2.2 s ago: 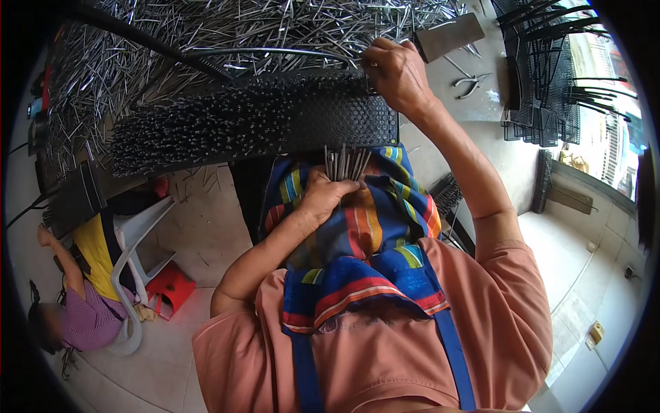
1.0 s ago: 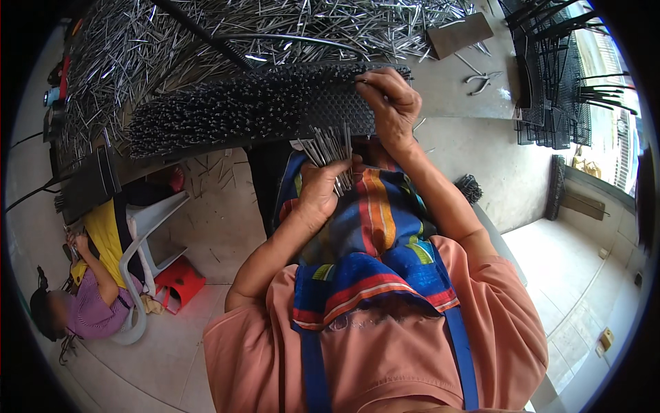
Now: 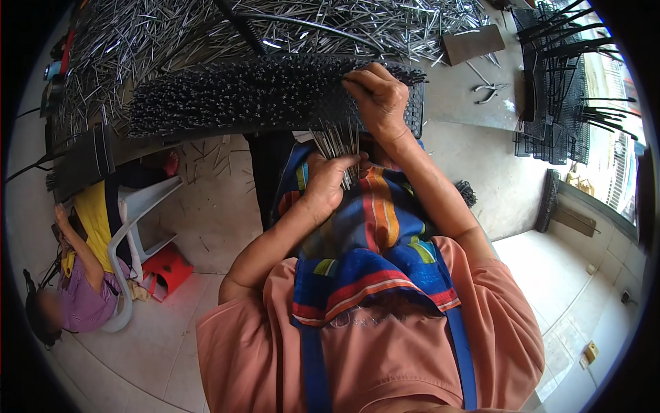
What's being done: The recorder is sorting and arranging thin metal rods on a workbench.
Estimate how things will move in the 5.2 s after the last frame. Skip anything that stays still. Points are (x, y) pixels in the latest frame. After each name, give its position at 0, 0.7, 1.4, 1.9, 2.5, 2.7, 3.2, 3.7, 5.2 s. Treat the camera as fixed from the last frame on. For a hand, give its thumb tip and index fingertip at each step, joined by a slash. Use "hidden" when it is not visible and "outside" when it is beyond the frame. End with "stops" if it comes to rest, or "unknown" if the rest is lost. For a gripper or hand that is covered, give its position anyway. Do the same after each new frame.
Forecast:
bundle of thin metal rods: (340, 150) (343, 149) (344, 147) (343, 146) (347, 146) (340, 145) (354, 136) (350, 150) (343, 144)
left hand: (358, 156)/(359, 144) (363, 155)/(361, 141) (362, 152)/(363, 142) (363, 153)/(364, 141) (367, 150)/(368, 138) (360, 145)/(362, 136) (372, 136)/(377, 131) (368, 161)/(369, 151) (361, 152)/(362, 139)
right hand: (350, 82)/(351, 75) (363, 133)/(366, 136) (369, 83)/(371, 76) (364, 84)/(366, 77) (365, 131)/(370, 133) (378, 107)/(379, 110) (406, 91)/(402, 91) (393, 81)/(391, 74) (368, 87)/(369, 80)

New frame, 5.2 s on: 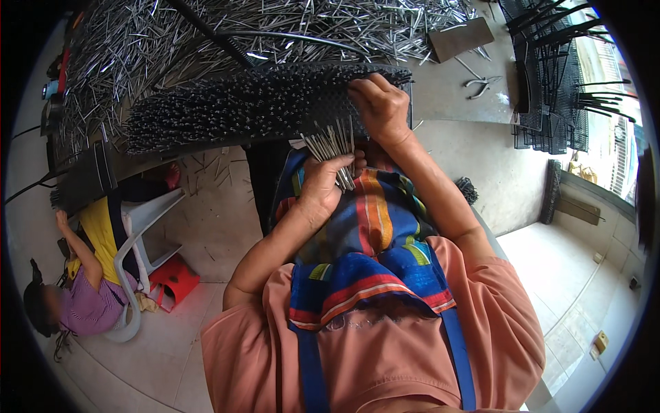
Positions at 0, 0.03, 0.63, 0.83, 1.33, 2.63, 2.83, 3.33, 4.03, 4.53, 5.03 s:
right hand: (354, 92)/(353, 84) (356, 91)/(357, 84) (356, 125)/(360, 127) (355, 129)/(363, 135) (335, 92)/(338, 85) (352, 149)/(358, 150) (358, 113)/(361, 112) (349, 91)/(351, 84) (342, 87)/(342, 79) (340, 90)/(336, 78) (349, 125)/(351, 121)

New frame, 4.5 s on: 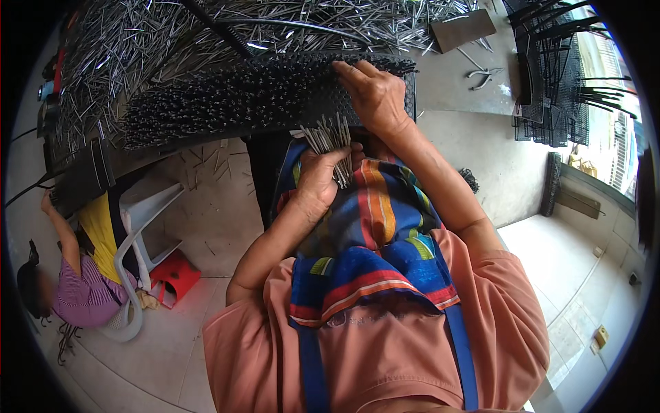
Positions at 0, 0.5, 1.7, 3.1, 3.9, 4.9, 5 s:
bundle of thin metal rods: (332, 144) (334, 146) (334, 147) (343, 148) (342, 145) (354, 140) (357, 138)
left hand: (350, 148)/(350, 137) (352, 149)/(352, 135) (349, 147)/(351, 138) (359, 152)/(363, 147) (358, 149)/(360, 138) (372, 142)/(378, 134) (375, 139)/(380, 134)
right hand: (344, 80)/(340, 68) (352, 115)/(355, 111) (341, 76)/(344, 71) (381, 87)/(384, 88) (369, 77)/(372, 72) (371, 122)/(373, 123) (377, 120)/(378, 121)

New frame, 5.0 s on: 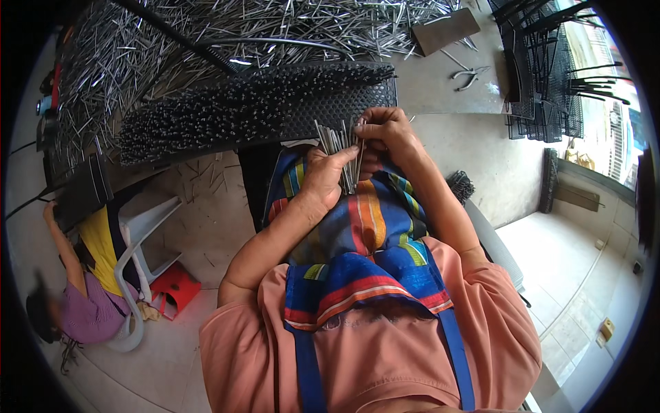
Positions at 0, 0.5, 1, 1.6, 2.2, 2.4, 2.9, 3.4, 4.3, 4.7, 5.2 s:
bundle of thin metal rods: (339, 147) (339, 146) (338, 143) (346, 141) (347, 142) (346, 140) (354, 149) (347, 140) (343, 141) (354, 143) (369, 140)
left hand: (357, 147)/(363, 141) (356, 146)/(359, 137) (356, 142)/(357, 135) (364, 145)/(368, 137) (362, 144)/(364, 135) (362, 147)/(365, 138) (365, 165)/(371, 157) (362, 150)/(366, 137) (361, 145)/(362, 135) (372, 152)/(375, 137) (384, 148)/(390, 141)
right hand: (359, 128)/(360, 129) (375, 79)/(378, 75) (360, 84)/(361, 76) (362, 122)/(364, 125) (385, 80)/(388, 76) (380, 79)/(383, 74) (384, 87)/(386, 82) (367, 82)/(369, 75) (367, 89)/(370, 83) (378, 120)/(379, 117) (391, 122)/(395, 109)

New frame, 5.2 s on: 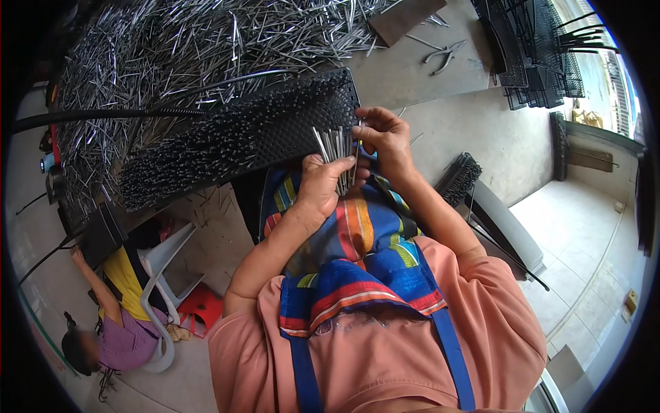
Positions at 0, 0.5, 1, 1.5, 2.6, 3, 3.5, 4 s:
left hand: (353, 158)/(358, 150) (350, 150)/(354, 147) (348, 155)/(350, 143) stops
right hand: (356, 129)/(358, 114) (369, 109)/(370, 110) (358, 87)/(360, 80) (352, 93)/(351, 87) (371, 77)/(376, 75) (364, 81)/(368, 77) (354, 82)/(353, 74) (348, 128)/(349, 126)

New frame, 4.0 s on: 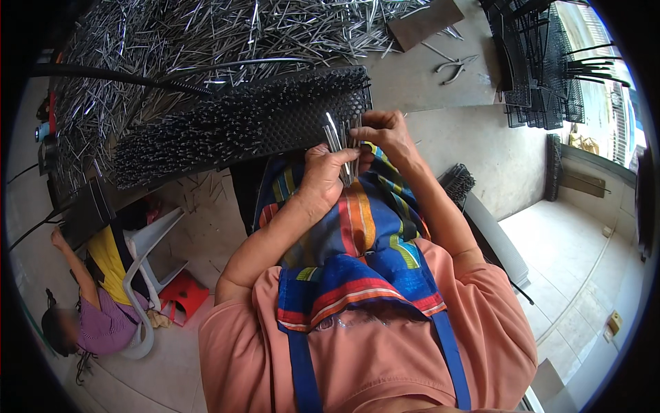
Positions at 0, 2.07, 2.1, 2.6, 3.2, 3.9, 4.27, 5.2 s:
bundle of thin metal rods: (343, 141) (332, 140) (333, 140) (335, 143) (340, 165) (331, 151) (331, 153) (330, 158)
left hand: (358, 149)/(359, 138) (343, 143)/(344, 135) (343, 143)/(344, 134) (348, 145)/(350, 135) (348, 166)/(355, 160) (339, 156)/(342, 149) stops
right hand: (358, 125)/(359, 124) (352, 90)/(354, 82) (351, 88)/(352, 81) (356, 118)/(357, 116) (376, 88)/(378, 83) (368, 87)/(369, 77) (363, 85)/(363, 78) (337, 148)/(346, 146)

